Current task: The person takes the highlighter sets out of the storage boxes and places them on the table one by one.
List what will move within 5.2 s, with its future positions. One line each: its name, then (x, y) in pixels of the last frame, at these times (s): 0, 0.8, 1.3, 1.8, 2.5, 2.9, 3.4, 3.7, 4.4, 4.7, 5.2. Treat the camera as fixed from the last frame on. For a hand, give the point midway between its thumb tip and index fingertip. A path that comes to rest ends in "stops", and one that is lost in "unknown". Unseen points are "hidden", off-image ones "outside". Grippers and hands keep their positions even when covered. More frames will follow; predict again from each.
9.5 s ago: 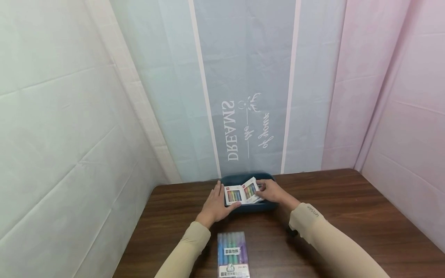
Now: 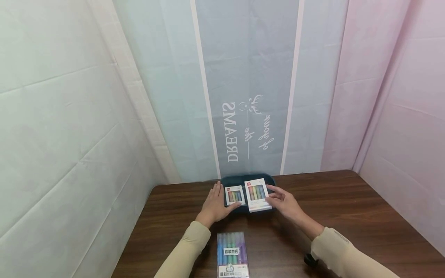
white highlighter box: (258, 195) (260, 200) (261, 205) (262, 208) (264, 211) (265, 213) (266, 219) (265, 224) (265, 235) (266, 239) (266, 244)
right hand: (270, 193) (273, 199) (274, 203) (276, 207) (277, 209) (279, 211) (280, 217) (279, 222) (280, 234) (280, 238) (281, 243)

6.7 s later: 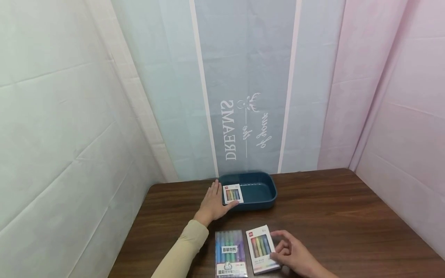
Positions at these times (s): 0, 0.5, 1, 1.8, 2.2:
right hand: (276, 249) (278, 255) (276, 258) (277, 255) (277, 253)

